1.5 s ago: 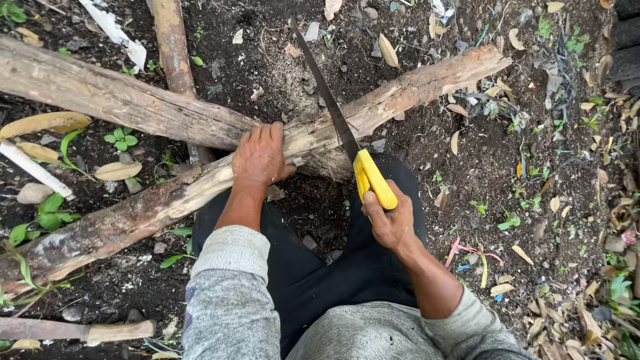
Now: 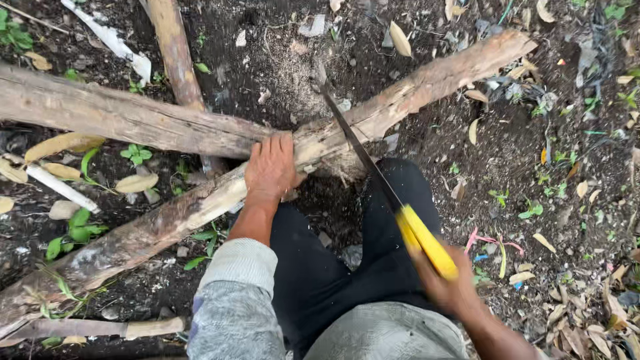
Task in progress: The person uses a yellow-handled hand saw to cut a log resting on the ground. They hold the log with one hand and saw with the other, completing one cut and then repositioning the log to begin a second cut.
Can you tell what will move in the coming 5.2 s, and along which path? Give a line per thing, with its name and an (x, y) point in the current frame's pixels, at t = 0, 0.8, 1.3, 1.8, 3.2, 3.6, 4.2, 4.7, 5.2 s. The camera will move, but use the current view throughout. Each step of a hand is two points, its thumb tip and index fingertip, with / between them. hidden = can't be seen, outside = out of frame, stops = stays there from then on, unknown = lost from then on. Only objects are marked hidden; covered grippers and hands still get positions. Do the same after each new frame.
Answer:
yellow-handled hand saw: (385, 188) (395, 210) (394, 207) (373, 165) (337, 103) (352, 133) (330, 93) (328, 90) (583, 208)
long log with peeling bark: (260, 172) (263, 172) (260, 170) (258, 165) (267, 148) (255, 153) (257, 147) (261, 144) (252, 148)
left hand: (302, 177)/(285, 137) (302, 175)/(283, 129) (304, 172)/(286, 127) (305, 170)/(286, 127) (295, 164)/(274, 122) (302, 165)/(276, 118) (299, 167)/(272, 124) (300, 167)/(275, 122) (304, 158)/(279, 104)
right hand: (409, 243)/(408, 231) (407, 260)/(406, 249) (404, 250)/(405, 234) (392, 217)/(393, 207) (354, 151)/(360, 155) (374, 188)/(376, 187) (349, 145)/(355, 146) (338, 132)/(346, 133) (576, 303)/(562, 308)

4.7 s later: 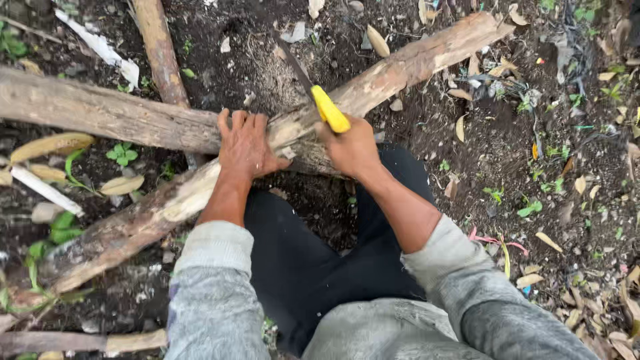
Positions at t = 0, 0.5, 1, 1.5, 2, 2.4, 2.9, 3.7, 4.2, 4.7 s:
yellow-handled hand saw: (309, 87) (574, 186) (485, 198) (427, 149) (403, 160) (368, 153) (368, 115) (341, 115) (357, 143) (360, 152)
long log with peeling bark: (250, 148) (241, 152) (238, 147) (237, 132) (230, 132) (229, 144) (228, 123) (244, 138) stops
left hand: (289, 170)/(263, 127) (293, 161)/(266, 108) (281, 152)/(272, 97) (271, 146)/(257, 95) (274, 142)/(259, 90) (283, 135)/(260, 91) (270, 137)/(239, 96) (273, 158)/(253, 120) (268, 154)/(248, 112) (268, 151)/(250, 111)
right hand: (321, 127)/(330, 129) (582, 288)/(568, 296) (504, 258)/(498, 258) (461, 229)/(458, 221) (442, 229)/(442, 221) (404, 205)/(404, 201) (412, 162)/(406, 168) (383, 183)/(383, 183) (395, 201)/(392, 202) (399, 214)/(397, 218)

